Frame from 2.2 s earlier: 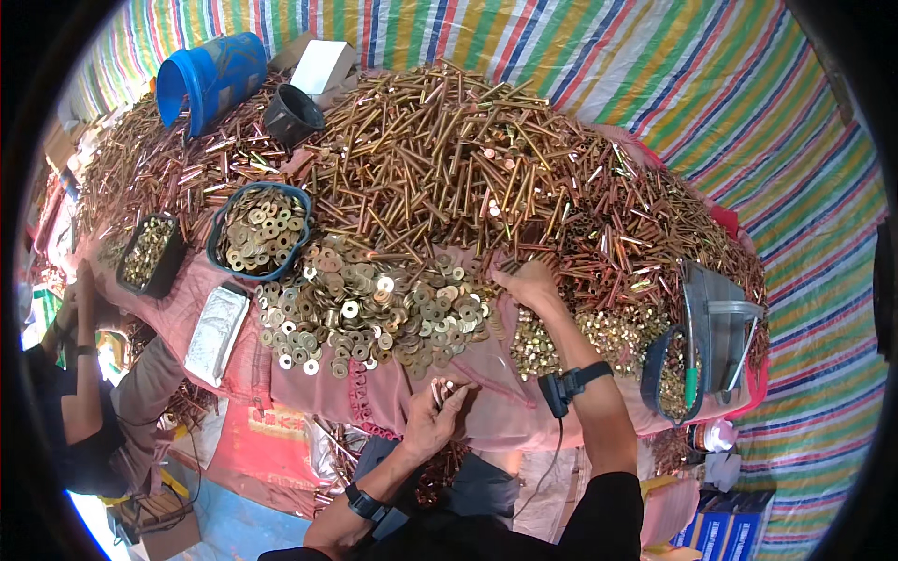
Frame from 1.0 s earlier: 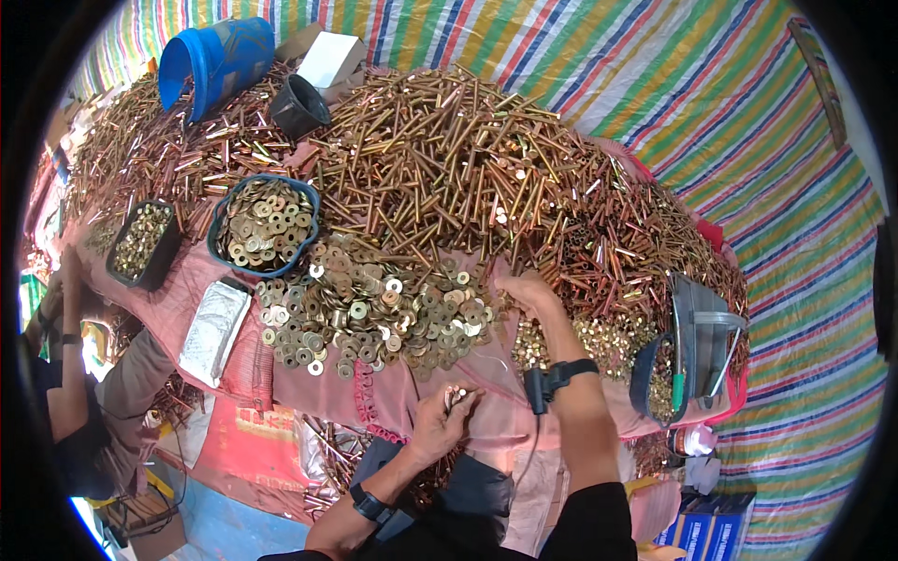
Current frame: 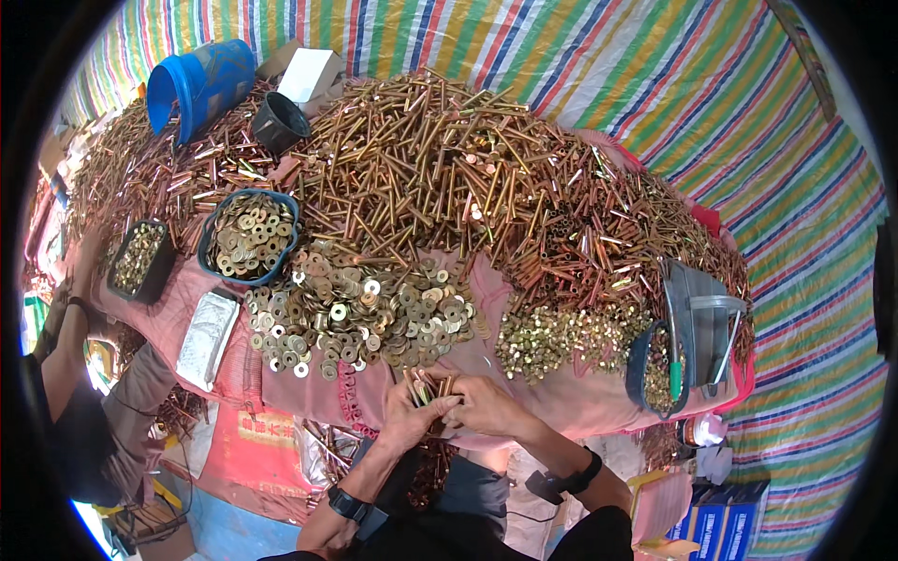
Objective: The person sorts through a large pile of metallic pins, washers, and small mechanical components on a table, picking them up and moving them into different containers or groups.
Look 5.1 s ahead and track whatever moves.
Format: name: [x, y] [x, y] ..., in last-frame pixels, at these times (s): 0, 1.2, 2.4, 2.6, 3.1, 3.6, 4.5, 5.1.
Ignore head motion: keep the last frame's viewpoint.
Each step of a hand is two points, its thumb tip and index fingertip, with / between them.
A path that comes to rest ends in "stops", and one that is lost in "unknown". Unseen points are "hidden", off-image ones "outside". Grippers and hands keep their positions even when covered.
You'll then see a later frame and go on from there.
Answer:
bundle of brass bolts: [427, 393] [428, 409] [426, 413] [425, 413] [427, 414] [430, 416] stops
right hand: [451, 410]/[432, 394] [526, 270]/[523, 269] [497, 242]/[512, 225] [506, 251]/[518, 228] [531, 213]/[541, 210] [526, 226]/[537, 213] [525, 244]/[541, 253] [532, 243]/[540, 236]

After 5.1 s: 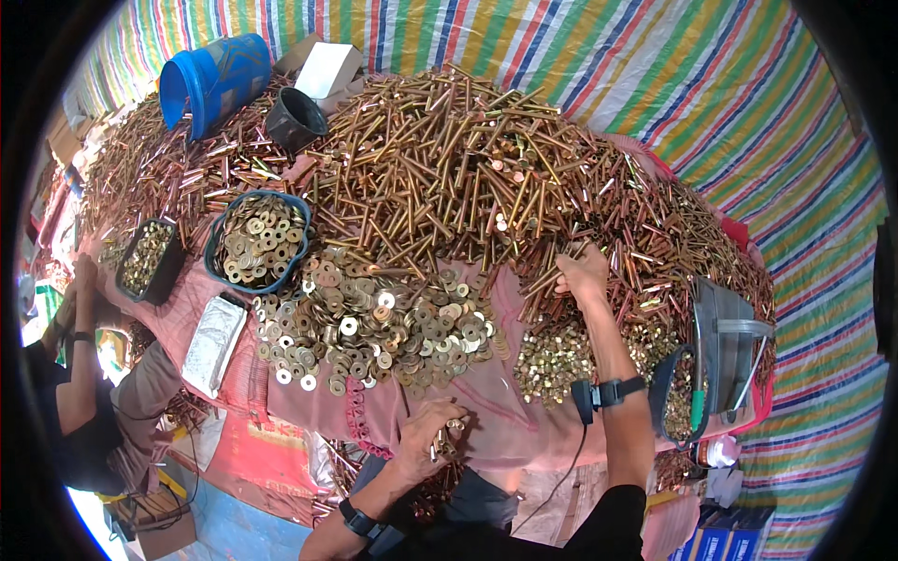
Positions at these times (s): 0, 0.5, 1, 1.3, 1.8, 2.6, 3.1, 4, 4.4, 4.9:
bundle of brass bolts: [446, 438] [434, 408] [429, 394] [427, 398] [424, 393] [446, 420] [447, 421] stops
handful of brass bolts: [557, 273] [482, 343] [463, 395] hidden hidden hidden hidden hidden hidden hidden
left hand: [463, 428]/[463, 414] [449, 394]/[454, 388] [427, 382]/[439, 375] [435, 387]/[441, 377] [447, 399]/[437, 373] [464, 419]/[459, 403] [467, 425]/[458, 401] [467, 428]/[457, 401] [467, 432]/[459, 400] [468, 422]/[460, 397]
right hand: [560, 256]/[567, 249] [482, 340]/[494, 318] [447, 410]/[450, 397] [464, 415]/[460, 394] [461, 385]/[461, 372] [511, 279]/[533, 255] [529, 312]/[530, 296] [533, 279]/[530, 259] [565, 289]/[553, 278] [535, 292]/[532, 274]

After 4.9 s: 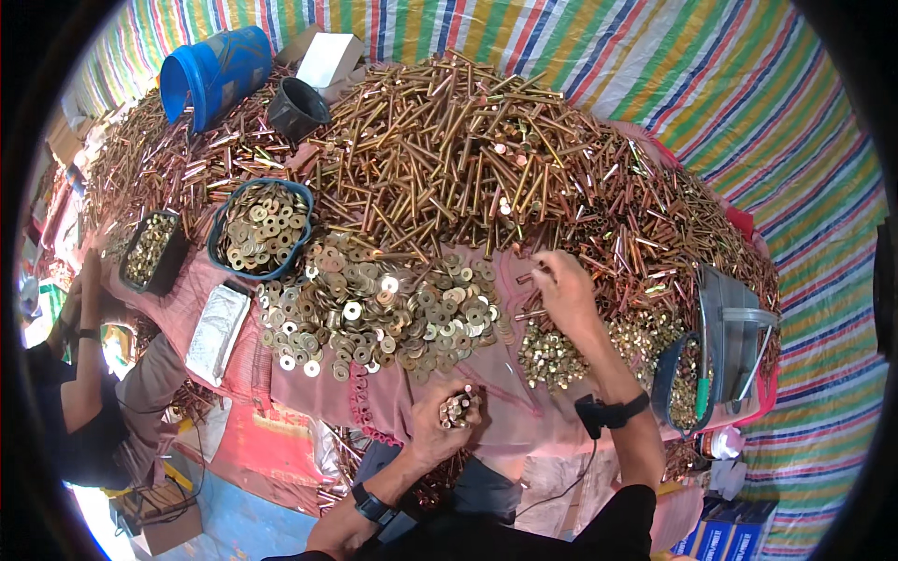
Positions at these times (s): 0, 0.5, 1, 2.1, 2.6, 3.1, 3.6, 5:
copper-colored anchor sleeve: hidden hidden hidden hidden [523, 313] [521, 365] hidden [472, 392]
right hand: [539, 276]/[536, 259] [477, 277]/[485, 263] [468, 305]/[469, 287] [498, 381]/[495, 376] [541, 314]/[540, 310] [514, 375]/[533, 334] [489, 397]/[487, 372] [494, 393]/[494, 374]

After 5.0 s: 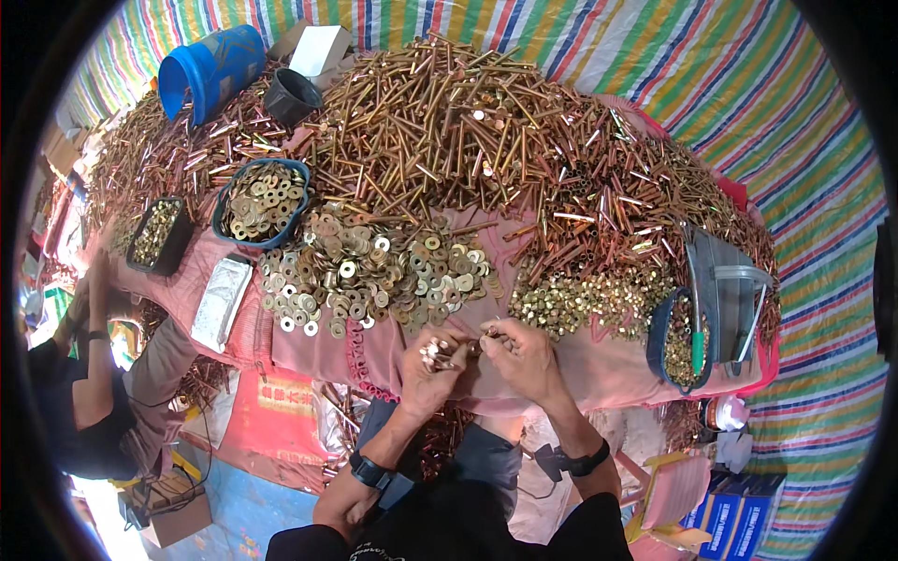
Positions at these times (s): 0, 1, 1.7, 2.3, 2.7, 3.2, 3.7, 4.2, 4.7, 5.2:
bundle of brass bolts: [439, 355] [467, 342] [467, 341] [465, 340] [463, 340] [462, 346] [446, 347] [455, 360] [456, 355] [447, 358]
copper-colored anchor sleeve: [464, 345] [483, 342] [481, 345] [481, 347] [479, 348] [477, 355] [490, 393] hidden hidden hidden
flat metal washer: hidden hidden hidden hidden hidden hidden hidden [463, 284] [495, 298] [476, 342]
left hand: [464, 354]/[458, 346] [481, 357]/[481, 339] [483, 358]/[480, 337] [484, 357]/[480, 341] [481, 358]/[478, 340] [483, 364]/[478, 344] [467, 356]/[458, 339] [471, 364]/[466, 344] [478, 354]/[465, 348] [473, 355]/[463, 350]
right hand: [485, 343]/[485, 326] [511, 334]/[508, 321] [510, 341]/[510, 329] [501, 348]/[507, 330] [489, 349]/[505, 340] [488, 355]/[503, 343] [487, 364]/[487, 363] [471, 293]/[472, 284] [494, 298]/[491, 296] [482, 335]/[480, 343]

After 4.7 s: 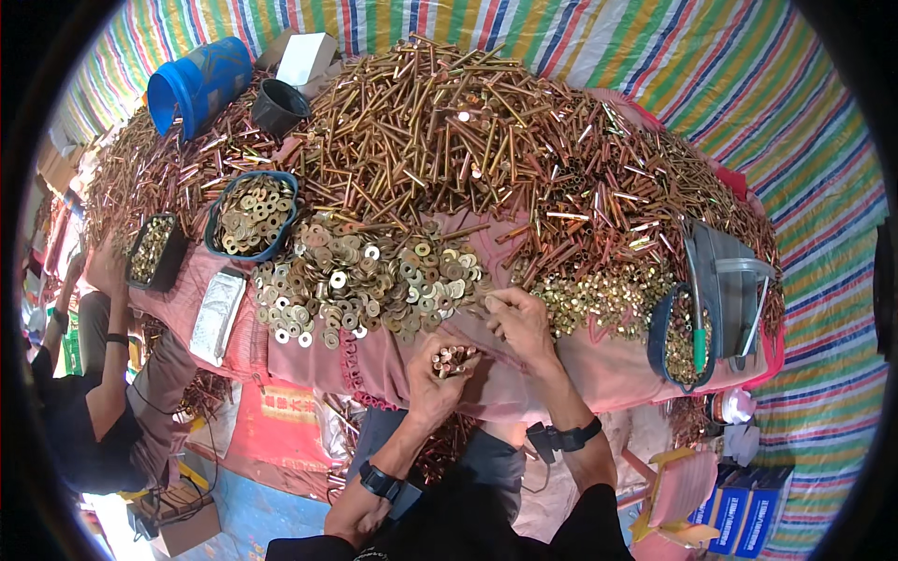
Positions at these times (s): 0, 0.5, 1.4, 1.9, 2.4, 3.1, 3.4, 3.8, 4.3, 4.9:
flat metal washer: [490, 302] [470, 348] hidden hidden hidden hidden hidden hidden hidden hidden
copper-colored anchor sleeve: hidden hidden [513, 307] [468, 353] hidden hidden hidden hidden hidden [467, 360]
small brass nut: hidden hidden hidden hidden hidden [494, 330] [475, 345] [471, 348] [474, 349] hidden
right hand: [488, 302]/[485, 299] [475, 341]/[474, 349] [520, 297]/[523, 293] [474, 350]/[478, 325] [526, 307]/[528, 299] [499, 327]/[487, 316] [484, 348]/[474, 331] [483, 350]/[477, 339] [478, 354]/[483, 350] [470, 355]/[474, 346]

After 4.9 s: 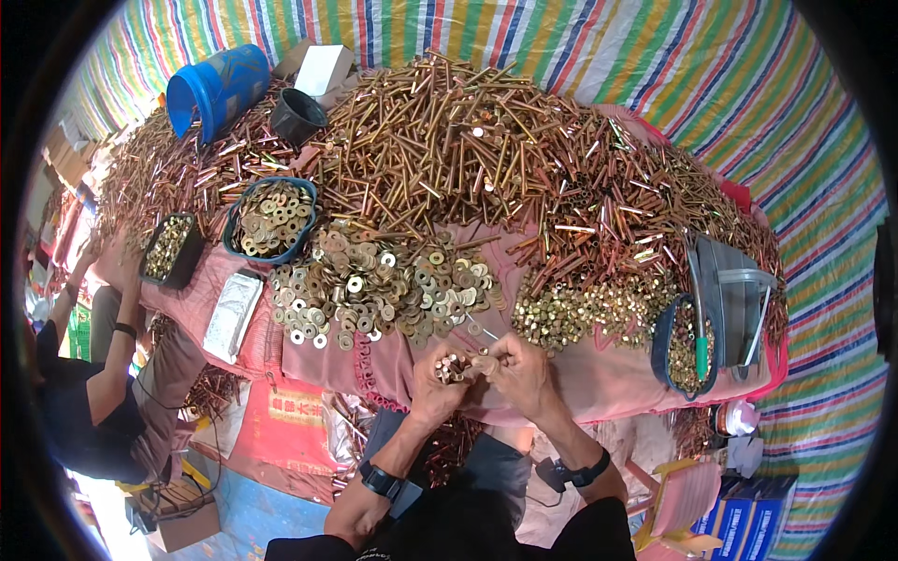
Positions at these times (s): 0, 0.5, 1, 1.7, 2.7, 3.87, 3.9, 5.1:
copper-colored anchor sleeve: [477, 365] [485, 361] [488, 397] hidden hidden hidden hidden hidden
copper-colored anchor sleeve: hidden hidden hidden hidden [524, 244] [475, 354] [471, 358] hidden
right hand: [480, 360]/[484, 351] [470, 365]/[487, 353] [483, 367]/[485, 367] [498, 326]/[492, 329] [529, 267]/[521, 248] [477, 348]/[484, 329] [473, 351]/[478, 334] [521, 327]/[517, 317]

